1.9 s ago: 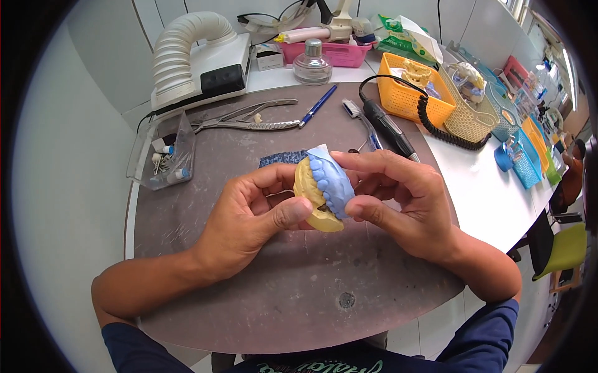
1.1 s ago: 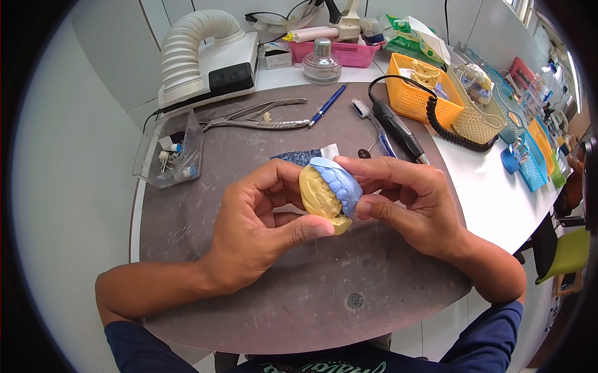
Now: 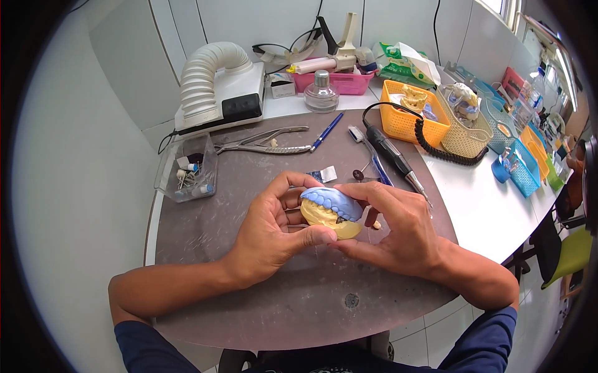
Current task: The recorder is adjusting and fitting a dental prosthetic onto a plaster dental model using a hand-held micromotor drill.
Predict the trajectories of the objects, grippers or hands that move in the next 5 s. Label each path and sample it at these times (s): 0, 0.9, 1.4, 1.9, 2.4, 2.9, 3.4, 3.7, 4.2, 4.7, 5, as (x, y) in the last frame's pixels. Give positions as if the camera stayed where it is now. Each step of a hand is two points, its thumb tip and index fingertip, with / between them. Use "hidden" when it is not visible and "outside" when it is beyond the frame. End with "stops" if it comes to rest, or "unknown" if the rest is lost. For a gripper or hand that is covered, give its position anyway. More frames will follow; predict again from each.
yellow plaster dental model: (327, 219) (326, 197) (325, 194) (327, 193) (331, 194) (333, 194) (331, 194) (333, 195) (329, 197) (325, 191) (311, 192)
blue plaster dental model: (333, 201) (322, 179) (316, 176) (317, 175) (323, 177) (324, 178) (325, 178) (325, 181) (324, 181) (334, 175) (355, 158)
left hand: (337, 233)/(321, 186) (324, 211)/(318, 165) (321, 204)/(314, 160) (322, 204)/(315, 159) (326, 207)/(319, 160) (328, 209)/(324, 154) (325, 208)/(332, 160) (327, 211)/(332, 162) (333, 218)/(328, 160) (331, 217)/(326, 176) (314, 203)/(316, 173)
right hand: (339, 243)/(344, 190) (369, 186)/(377, 172) (378, 228)/(379, 219) (359, 214)/(362, 208) (356, 201)/(363, 150) (353, 202)/(357, 159) (353, 200)/(353, 159) (354, 201)/(354, 160) (351, 202)/(350, 165) (349, 196)/(358, 178) (365, 173)/(378, 158)

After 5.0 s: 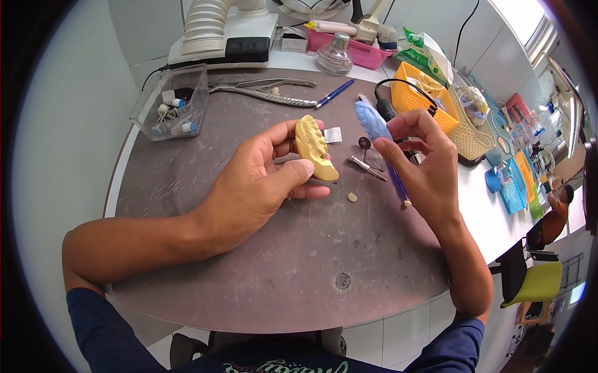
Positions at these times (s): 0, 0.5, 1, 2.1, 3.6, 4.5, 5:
yellow plaster dental model: (315, 149) (315, 155) (321, 157) (339, 173) (335, 160) stops
blue plaster dental model: (373, 122) (360, 141) (360, 141) (360, 141) (360, 141) (374, 133) (360, 156)
left hand: (320, 160)/(322, 131) (315, 153)/(323, 129) (324, 160)/(334, 134) (342, 181)/(344, 162) (334, 163)/(340, 148) (334, 158)/(344, 141) (337, 164)/(341, 150)
right hand: (376, 142)/(391, 131) (364, 195)/(370, 179) (363, 197)/(364, 187) (356, 186)/(356, 185) (388, 146)/(389, 136) (381, 153)/(389, 119) (364, 177)/(370, 137)

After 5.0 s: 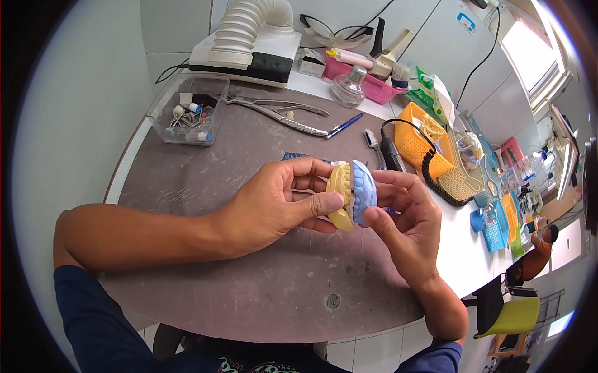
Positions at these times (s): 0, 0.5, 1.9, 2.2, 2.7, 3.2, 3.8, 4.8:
blue plaster dental model: (363, 192) (362, 195) (362, 195) (360, 196) (358, 196) (357, 199) (366, 202) (361, 207)
left hand: (345, 198)/(346, 183) (345, 196)/(347, 181) (346, 199)/(346, 183) (346, 200)/(345, 184) (345, 207)/(340, 185) (348, 211)/(340, 187) (348, 237)/(346, 186) (347, 229)/(342, 194)
right hand: (365, 211)/(374, 175) (361, 213)/(371, 176) (364, 210)/(371, 176) (362, 211)/(367, 177) (355, 220)/(362, 175) (357, 218)/(358, 179) (356, 234)/(370, 182) (355, 235)/(364, 185)

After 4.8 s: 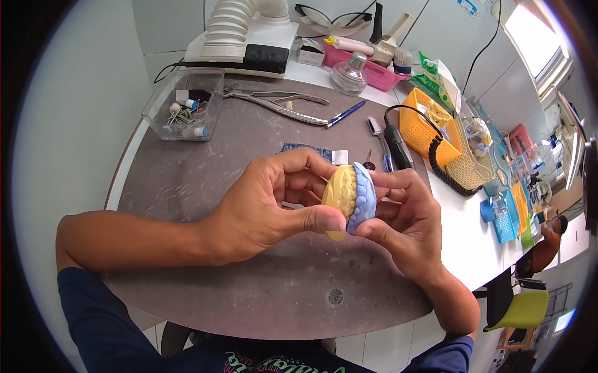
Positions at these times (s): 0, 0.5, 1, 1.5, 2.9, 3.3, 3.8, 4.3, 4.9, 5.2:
yellow plaster dental model: (339, 197) (329, 199) (333, 196) (360, 187) (345, 170) (325, 172) (325, 173) (334, 199) (334, 215) (341, 227)
blue plaster dental model: (363, 198) (351, 198) (349, 188) (384, 169) (395, 137) (368, 201) (361, 209) (355, 202) stops
small tooth-colored dental crown: hidden hidden hidden hidden hidden (335, 178) (334, 180) (345, 200) hidden hidden
left hand: (347, 222)/(342, 185) (338, 230)/(329, 186) (341, 220)/(331, 176) (374, 212)/(354, 152) (355, 186)/(344, 140) (328, 194)/(328, 158) (327, 196)/(327, 160) (335, 217)/(339, 192) (327, 223)/(336, 207) (334, 233)/(338, 217)
right hand: (357, 228)/(366, 175) (350, 228)/(357, 177) (360, 213)/(359, 165) (360, 253)/(412, 134) (402, 166)/(406, 118) (369, 218)/(375, 180) (362, 227)/(368, 191) (359, 220)/(373, 197) (351, 235)/(363, 221) (350, 245)/(361, 228)

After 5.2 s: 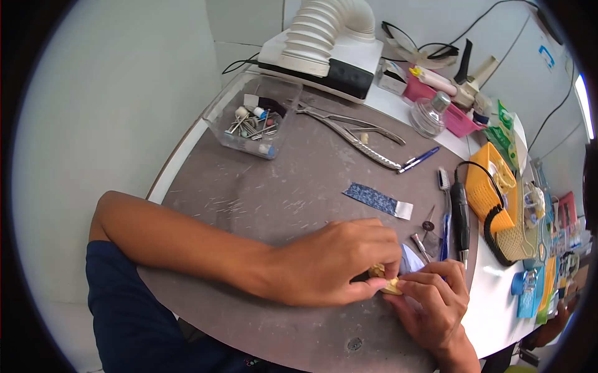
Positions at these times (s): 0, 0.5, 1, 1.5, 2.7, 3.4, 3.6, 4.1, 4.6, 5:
yellow plaster dental model: (387, 282) (381, 281) (377, 270) (378, 272) (384, 277) (377, 273) (377, 275) (382, 269) (389, 244) (391, 246)
small tooth-colored dental crown: hidden hidden (391, 259) (391, 258) hidden (382, 276) (381, 278) (387, 276) (394, 256) (394, 258)
left hand: (379, 286)/(388, 274) (372, 284)/(388, 273) (383, 262)/(398, 242) (383, 264)/(400, 236) (382, 276)/(395, 266) (374, 281)/(392, 268) (372, 286)/(394, 269) (376, 283)/(411, 252) (393, 250)/(401, 211) (395, 250)/(406, 212)
right hand: (388, 298)/(405, 288) (385, 294)/(401, 287) (386, 297)/(403, 288) (387, 297)/(403, 288) (388, 296)/(405, 285) (388, 296)/(405, 287) (387, 296)/(405, 288) (389, 297)/(408, 290) (403, 282)/(424, 261) (418, 278)/(433, 256)

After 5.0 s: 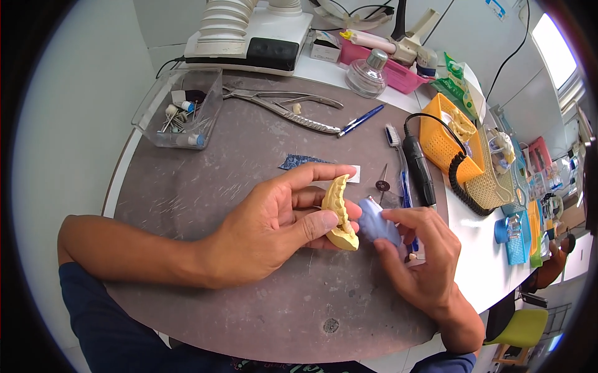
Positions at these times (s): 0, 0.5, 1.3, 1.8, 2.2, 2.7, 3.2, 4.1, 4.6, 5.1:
yellow plaster dental model: (338, 213) (352, 222) (354, 227) (353, 229) (355, 230) (354, 229) (355, 227) (354, 229) (355, 233) (356, 235)
blue plaster dental model: (378, 224) (380, 222) (378, 228) (378, 227) (378, 227) (378, 227) (380, 228) (380, 231) (382, 236) (382, 236)
left hand: (340, 217)/(350, 174) (354, 230)/(362, 197) (358, 238)/(364, 206) (359, 237)/(365, 205) (359, 240)/(365, 207) (357, 244)/(363, 207) (358, 253)/(364, 208) (358, 270)/(365, 214) (355, 276)/(367, 219) (356, 276)/(366, 221)

